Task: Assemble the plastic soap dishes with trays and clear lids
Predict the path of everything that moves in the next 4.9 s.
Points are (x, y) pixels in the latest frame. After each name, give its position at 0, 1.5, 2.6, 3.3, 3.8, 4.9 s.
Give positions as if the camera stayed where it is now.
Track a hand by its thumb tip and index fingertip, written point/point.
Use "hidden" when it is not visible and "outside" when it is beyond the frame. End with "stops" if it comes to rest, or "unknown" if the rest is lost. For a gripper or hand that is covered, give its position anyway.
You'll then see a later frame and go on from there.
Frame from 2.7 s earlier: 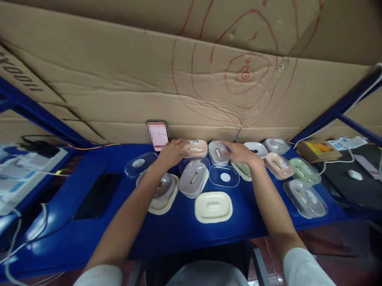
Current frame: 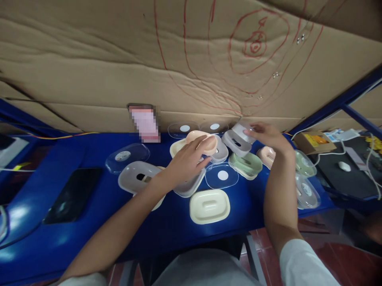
gray soap dish: (238, 141) (205, 169) (221, 168) (232, 174) stops
gray soap dish: (306, 193) (306, 193) (306, 193) (306, 193) (306, 193) (210, 140)
gray soap dish: (220, 149) (204, 140) (216, 140) hidden hidden hidden
peach soap dish: (202, 142) (174, 143) stops
peach soap dish: (267, 156) (267, 156) (263, 145) (189, 130) (198, 132) hidden
cream tray: hidden hidden hidden hidden (196, 151) (201, 160)
clear lid: (269, 153) (269, 153) (266, 143) (214, 130) (215, 125) hidden
clear lid: (307, 190) (307, 190) (307, 190) (307, 190) (307, 190) (234, 127)
left hand: (210, 158)/(215, 139) (212, 212)/(218, 187) (219, 195)/(232, 181) (195, 137)/(181, 117) (191, 154)/(184, 124) (216, 158)/(197, 120)
right hand: (244, 131)/(247, 127) (205, 152)/(205, 141) (257, 152)/(266, 132) (208, 142)/(205, 116) (208, 136)/(201, 131) (236, 143)/(226, 119)

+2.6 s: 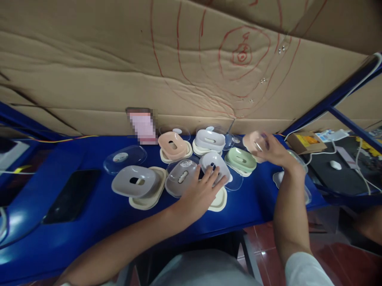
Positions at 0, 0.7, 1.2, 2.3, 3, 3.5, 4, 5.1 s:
gray soap dish: (279, 181) (279, 181) (279, 181) (201, 139) (198, 123) (210, 128) stops
peach soap dish: (255, 145) (183, 130) (191, 133) hidden (191, 153) (203, 157) (196, 155) hidden
green soap dish: (298, 161) (298, 161) (298, 161) (298, 161) (298, 161) (285, 161) (273, 150) (219, 138)
cream tray: hidden hidden hidden hidden hidden hidden (270, 156) (208, 154)
cream tray: hidden hidden (191, 151) (195, 159) (195, 159) (186, 156) (177, 153) (180, 156)
clear lid: (258, 143) (206, 130) (208, 126) hidden hidden hidden hidden hidden
clear lid: (291, 183) (291, 183) (291, 183) (222, 126) hidden hidden hidden hidden
clear lid: (292, 159) (292, 159) (292, 159) (292, 159) (292, 159) (287, 157) (281, 149) hidden
left hand: (214, 193)/(226, 179) (188, 137)/(176, 119) (186, 154)/(179, 126) (207, 156)/(190, 121) (194, 143)/(182, 117) (201, 156)/(204, 141) (216, 170)/(217, 143) (214, 166)/(202, 128)
right hand: (249, 152)/(258, 132) (201, 142)/(198, 117) (201, 137)/(195, 131) (225, 141)/(217, 120) (209, 126)/(199, 126) (272, 149)/(282, 141) (275, 155)/(280, 143) (233, 151)/(223, 143)

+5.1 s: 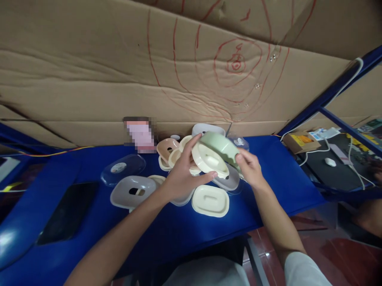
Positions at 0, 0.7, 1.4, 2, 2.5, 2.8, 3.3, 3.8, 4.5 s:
gray soap dish: (182, 197) (182, 197) (182, 197) (182, 197) (184, 186) (188, 186) (185, 190) (185, 190) (164, 231)
green soap dish: (221, 147) (251, 165) (281, 158) (277, 159) (269, 154) stops
cream tray: (210, 201) (210, 201) (210, 201) (210, 201) (210, 201) (212, 208) (210, 213) (213, 207) (216, 204)
cream tray: hidden hidden hidden hidden (188, 196) (194, 195) (183, 202) (169, 226) hidden
cream tray: (209, 160) (219, 165) (249, 197) (258, 201) stops
left hand: (216, 173)/(202, 136) (217, 175)/(218, 160) (234, 212)/(239, 203) (254, 220)/(259, 209) (184, 200)/(184, 192) (185, 197)/(183, 191) (183, 210)/(187, 201) (160, 250)/(164, 246) (159, 251)/(166, 240)
right hand: (233, 157)/(224, 149) (257, 174)/(253, 167) (282, 163)/(282, 158) (282, 164)/(280, 159) (276, 167)/(272, 157) (221, 225)/(213, 210) (217, 229)/(204, 225) (217, 224)/(208, 211) (184, 247)/(172, 243)

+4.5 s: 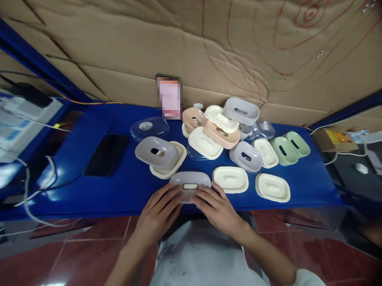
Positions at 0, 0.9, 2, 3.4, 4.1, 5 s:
gray soap dish: (190, 187) (189, 185) (191, 187) (193, 191) (189, 189) (166, 178)
clear lid: (150, 128) hidden (190, 182) (192, 182) (188, 185) (163, 173)
right hand: (200, 206)/(190, 200) (204, 205)/(196, 199) (203, 199)/(197, 183) (202, 194)/(202, 178) (198, 201)/(194, 187) (203, 200)/(203, 186)

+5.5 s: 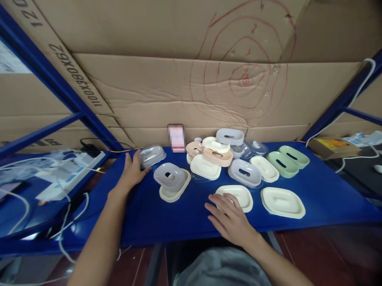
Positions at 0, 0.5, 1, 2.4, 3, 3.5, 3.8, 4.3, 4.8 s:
gray soap dish: (169, 176) (165, 182) (197, 206) (193, 204) (161, 171) (160, 171) (160, 189) (220, 211) (231, 208)
cream tray: (235, 199) (223, 203) (224, 194) hidden hidden hidden (163, 202) hidden hidden
left hand: (149, 165)/(143, 153) (160, 194)/(164, 189) (201, 224)/(213, 217) (183, 219)/(184, 212) (160, 186)/(159, 175) (164, 185)/(166, 177) (155, 204)/(158, 197) (202, 200)/(207, 189) (204, 192)/(201, 184)
right hand: (216, 217)/(207, 207) (231, 217)/(222, 204) (235, 207)/(230, 193) (219, 223)/(210, 206) (221, 218)/(214, 204) (214, 196)/(207, 185) (211, 190)/(205, 178) (229, 233)/(219, 213) (241, 225)/(233, 219)

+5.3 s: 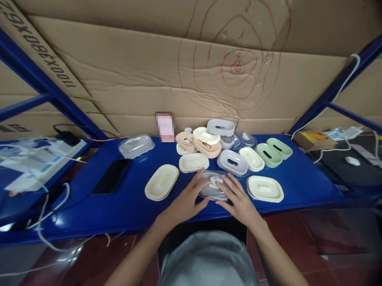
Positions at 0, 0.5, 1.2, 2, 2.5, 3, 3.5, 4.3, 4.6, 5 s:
gray soap dish: (214, 185) (214, 187) (212, 185) (147, 164) stops
gray soap dish: (232, 162) (232, 162) (232, 162) (232, 162) (224, 172) (195, 195) (195, 196) (197, 198) (197, 199) (197, 202)
cream tray: (162, 182) (162, 182) (162, 182) (162, 182) (166, 181) (193, 208) (193, 210) hidden hidden hidden
clear lid: (214, 182) (213, 184) (212, 183) (146, 161) stops
clear lid: hidden hidden hidden hidden (232, 167) (232, 167) (232, 167) (217, 177) (205, 186) (194, 197)
left hand: (207, 198)/(212, 184) (208, 199)/(210, 179) (206, 198)/(207, 176) (148, 174)/(134, 160) (173, 202)/(172, 193) (188, 212)/(190, 196) (187, 212)/(192, 200) (186, 214)/(189, 195) (186, 214)/(186, 191) (190, 216)/(189, 197)
right hand: (220, 202)/(217, 184) (221, 202)/(219, 183) (222, 200)/(219, 183) (232, 189)/(226, 180) (231, 188)/(226, 180) (208, 207)/(197, 203) (208, 210)/(196, 205) (229, 186)/(222, 178) (214, 181)/(210, 173) (196, 194)/(189, 185)

